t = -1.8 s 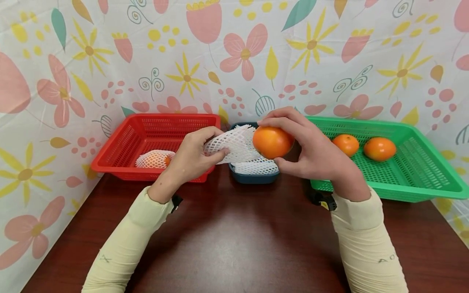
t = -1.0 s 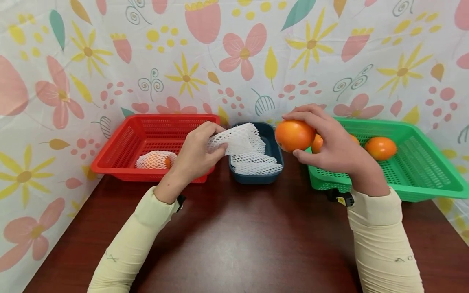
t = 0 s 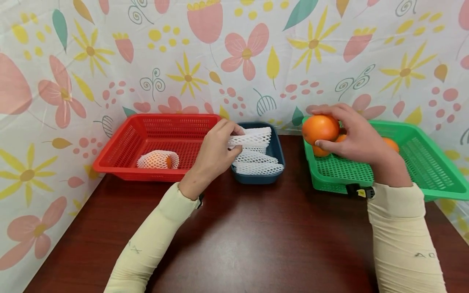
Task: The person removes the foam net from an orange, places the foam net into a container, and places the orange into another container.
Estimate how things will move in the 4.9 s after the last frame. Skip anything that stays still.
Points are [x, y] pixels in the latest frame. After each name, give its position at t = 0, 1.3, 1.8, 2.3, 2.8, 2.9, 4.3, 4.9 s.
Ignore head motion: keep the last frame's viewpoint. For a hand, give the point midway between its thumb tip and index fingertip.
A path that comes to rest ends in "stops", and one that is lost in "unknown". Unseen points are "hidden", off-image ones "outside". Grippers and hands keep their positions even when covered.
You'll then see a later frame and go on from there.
orange: [320, 130] [323, 143] [325, 151] [325, 157] [324, 159] [324, 159] [326, 163] [328, 164]
white foam net: [249, 138] [258, 142] [259, 147] stops
left hand: [250, 141] [262, 142] [264, 149] [265, 151] [263, 151] [263, 151] [267, 155] [264, 150]
right hand: [320, 128] [328, 144] [326, 151] [326, 156] [326, 160] [327, 160] [326, 161] [325, 148]

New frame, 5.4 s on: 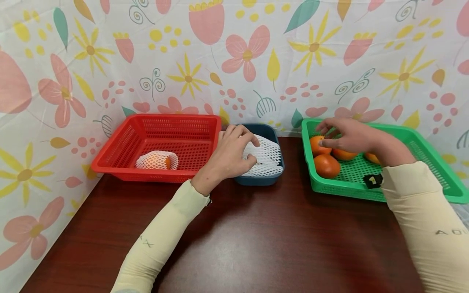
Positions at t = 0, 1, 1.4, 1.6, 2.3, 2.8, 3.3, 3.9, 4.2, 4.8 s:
left hand: [262, 150] [262, 147] [259, 145] [255, 146] [234, 141] [218, 139] [202, 138] [195, 136] [191, 135] [183, 131]
right hand: [325, 138] [314, 137] [298, 141] [290, 144] [270, 147] [257, 149] [240, 156] [216, 169] [214, 173] [214, 174]

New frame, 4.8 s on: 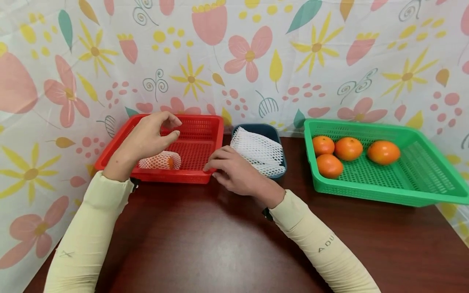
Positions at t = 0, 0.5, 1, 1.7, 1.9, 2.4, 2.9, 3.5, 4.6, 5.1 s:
orange: [161, 162] [161, 162] [161, 162] [161, 162] [169, 162] [171, 163] [175, 158] [177, 150] [193, 137] [201, 137]
white foam net: [159, 161] [159, 161] [159, 161] [159, 161] [171, 160] [175, 162] [179, 158] [182, 151] [198, 138] [206, 138]
left hand: [186, 130] [187, 133] [183, 140] [177, 160] [176, 163] [179, 165] [182, 158] [184, 150] [199, 136] [206, 133]

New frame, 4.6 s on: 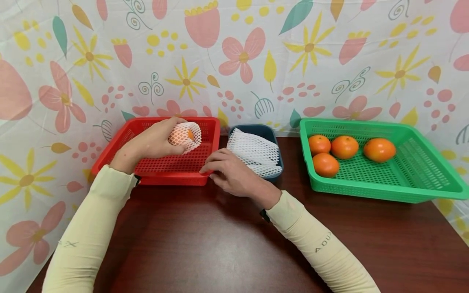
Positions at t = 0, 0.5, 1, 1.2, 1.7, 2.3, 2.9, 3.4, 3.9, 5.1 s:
orange: [183, 137] [189, 136] [196, 138] [201, 140] [210, 142] [213, 143] [220, 149] [226, 155] [232, 160] [237, 159]
white foam net: [185, 137] [190, 136] [197, 138] [201, 140] [210, 144] [212, 145] [220, 150] [227, 156] [231, 160] [235, 158]
left hand: [195, 138] [201, 134] [210, 136] [213, 138] [221, 140] [222, 141] [231, 147] [240, 155] [245, 158] [251, 157]
right hand: [214, 175] [213, 176] [214, 176] [214, 175] [214, 179] [222, 185] [246, 174] [263, 154] [256, 161] [254, 166]

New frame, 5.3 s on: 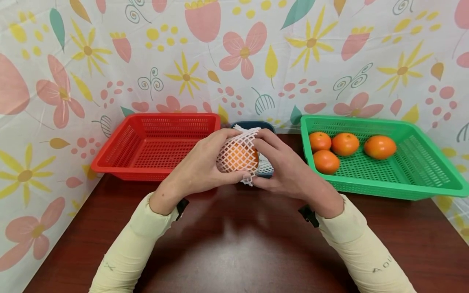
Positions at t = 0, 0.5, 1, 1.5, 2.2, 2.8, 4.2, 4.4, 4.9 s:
orange: [240, 156] [246, 156] [253, 157] [256, 156] [266, 148] [279, 141] [320, 123] [325, 120] [334, 116]
white foam net: [238, 155] [242, 155] [245, 154] [247, 154] [246, 146] [239, 140] [246, 129] [249, 126] [251, 120]
left hand: [253, 154] [256, 157] [252, 157] [249, 155] [244, 149] [233, 141] [238, 133] [241, 132] [245, 125]
right hand: [256, 164] [261, 162] [265, 164] [268, 163] [278, 150] [289, 143] [331, 123] [336, 120] [342, 115]

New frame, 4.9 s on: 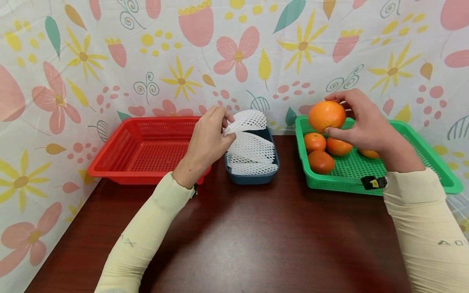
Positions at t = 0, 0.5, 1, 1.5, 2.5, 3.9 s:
orange: [327, 117] [332, 123] [339, 138] [344, 147] [341, 158] [338, 158]
white foam net: [245, 122] [250, 118] [254, 120] [256, 122] [257, 130] [258, 133]
left hand: [239, 127] [246, 123] [251, 122] [252, 121] [257, 127] [264, 130]
right hand: [335, 116] [337, 121] [342, 131] [349, 146] [343, 158] [340, 155]

